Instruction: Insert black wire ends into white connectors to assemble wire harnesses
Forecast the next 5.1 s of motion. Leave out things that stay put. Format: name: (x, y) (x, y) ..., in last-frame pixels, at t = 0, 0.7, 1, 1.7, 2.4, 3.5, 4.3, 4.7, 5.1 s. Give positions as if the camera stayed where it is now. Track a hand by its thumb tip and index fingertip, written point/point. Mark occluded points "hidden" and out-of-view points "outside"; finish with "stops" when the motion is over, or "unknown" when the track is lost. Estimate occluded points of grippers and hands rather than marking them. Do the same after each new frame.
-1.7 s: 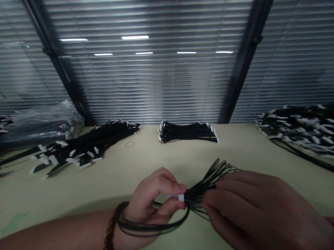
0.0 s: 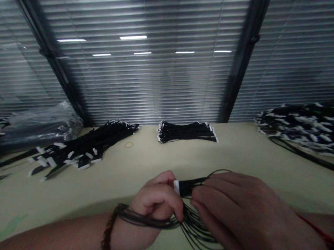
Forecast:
black wire harness with white connectors: (188, 207) (183, 199) (178, 186) (176, 183) (176, 183) (179, 188) (181, 206) (182, 209) (175, 176)
left hand: (183, 205)/(181, 228) (176, 183)/(176, 175) (166, 168)/(164, 161) (164, 167)/(162, 163) (163, 168)/(161, 164) (161, 174)/(162, 168) (166, 196)/(169, 194) (171, 199)/(176, 195) (161, 158)/(156, 152)
right hand: (200, 199)/(206, 219) (193, 178)/(192, 183) (207, 162)/(204, 155) (203, 207)/(202, 215) (197, 206)/(201, 215) (291, 116)/(248, 151) (208, 201)/(204, 211) (205, 210)/(196, 213) (213, 191)/(206, 198)

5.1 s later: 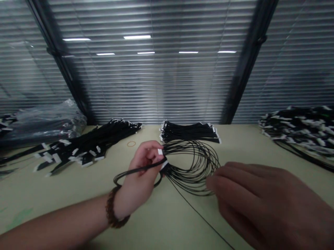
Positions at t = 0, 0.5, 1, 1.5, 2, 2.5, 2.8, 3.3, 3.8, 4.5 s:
black wire harness with white connectors: (180, 175) (172, 164) (176, 168) (184, 189) (188, 203) (189, 209) (190, 209) (190, 212) (190, 210) (203, 220)
left hand: (166, 157)/(161, 150) (159, 148)/(154, 139) (164, 153)/(159, 146) (171, 173)/(173, 168) (180, 191)/(190, 192) (183, 199)/(195, 200) (183, 196)/(192, 197) (186, 202)/(194, 200) (183, 195)/(186, 189) (182, 186)/(184, 165)
right hand: (219, 192)/(212, 198) (228, 220)/outside (333, 58)/(291, 100) (207, 181)/(210, 188) (204, 194)/(207, 201) (202, 198)/(208, 209) (205, 197)/(208, 209) (203, 197)/(206, 214) (204, 194)/(208, 206) (199, 179)/(205, 196)

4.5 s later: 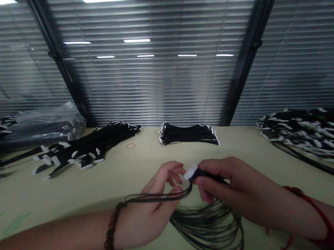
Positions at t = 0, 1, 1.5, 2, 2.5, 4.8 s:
black wire harness with white connectors: (201, 221) (216, 118) (178, 179) (216, 113) (166, 113) hidden
left hand: (180, 188)/(183, 167) (216, 138)/(218, 151) (198, 136)/(193, 149) (189, 131)/(183, 146) unknown
right hand: (197, 181)/(203, 197) (239, 55)/(247, 46) (147, 122)/(163, 136) (283, 18)/(277, 60) (170, 87)/(171, 108) (199, 114)/(198, 113)

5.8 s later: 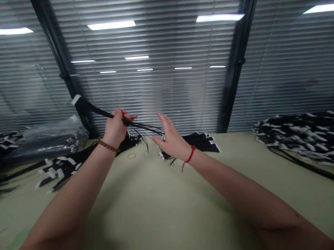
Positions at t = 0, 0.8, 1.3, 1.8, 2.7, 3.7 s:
black wire harness with white connector: (124, 122) (121, 113) (164, 183) (160, 180) (170, 186) (170, 186)
bundle of black wires with white connectors: (195, 142) (183, 146) (185, 143) (181, 147) (172, 155) (179, 125)
left hand: (124, 107)/(127, 113) (130, 110)/(125, 116) (197, 201)/(191, 190) (197, 193)/(191, 186) (173, 162)/(169, 156) (188, 129)/(186, 120)
right hand: (153, 137)/(154, 114) (176, 145)/(176, 142) (202, 145)/(202, 140) unknown

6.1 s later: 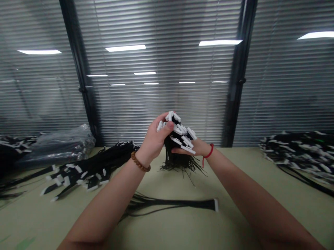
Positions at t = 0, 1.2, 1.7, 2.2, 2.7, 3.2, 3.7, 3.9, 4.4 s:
bundle of black wires with white connectors: (177, 144) (173, 147) (172, 146) (170, 146) (171, 146) (173, 145) (172, 143) (169, 143) (167, 144)
left hand: (173, 123)/(175, 115) (174, 129)/(164, 114) (178, 131)/(165, 116) (169, 123)/(160, 116) (176, 126)/(165, 116) (185, 132)/(170, 116) (175, 125)/(169, 115) (174, 123)/(168, 117) (177, 125)/(168, 114)
right hand: (171, 152)/(169, 142) (169, 145)/(167, 139) (170, 142)/(169, 138) (169, 143)/(169, 137) (170, 140)/(170, 136) (173, 135)/(173, 130) (172, 134)/(174, 127) (171, 136)/(174, 129) (169, 137)/(171, 131)

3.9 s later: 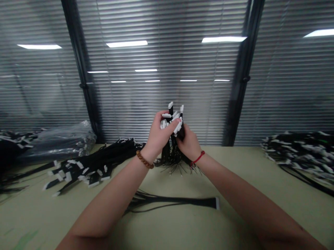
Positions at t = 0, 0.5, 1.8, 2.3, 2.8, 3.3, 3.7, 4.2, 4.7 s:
black wire harness with white connector: (174, 201) (174, 201) (174, 201) (151, 192) (178, 155) (197, 147) (232, 120) (237, 119) (240, 118)
bundle of black wires with white connectors: (173, 140) (171, 141) (188, 140) (221, 127) (214, 156) stops
left hand: (178, 119)/(171, 114) (181, 121)/(172, 111) (188, 122)/(177, 106) (212, 211)/(210, 204) (192, 130)/(192, 131) (175, 121)/(176, 121) (203, 170)/(204, 171) (203, 183)/(209, 175) (202, 179)/(209, 153)
right hand: (174, 133)/(176, 126) (172, 135)/(174, 128) (180, 135)/(181, 130) (204, 126)/(203, 117) (190, 138)/(182, 141) (186, 127)/(188, 128) (237, 101)/(236, 101) (250, 100)/(250, 100) (254, 99)/(257, 99)

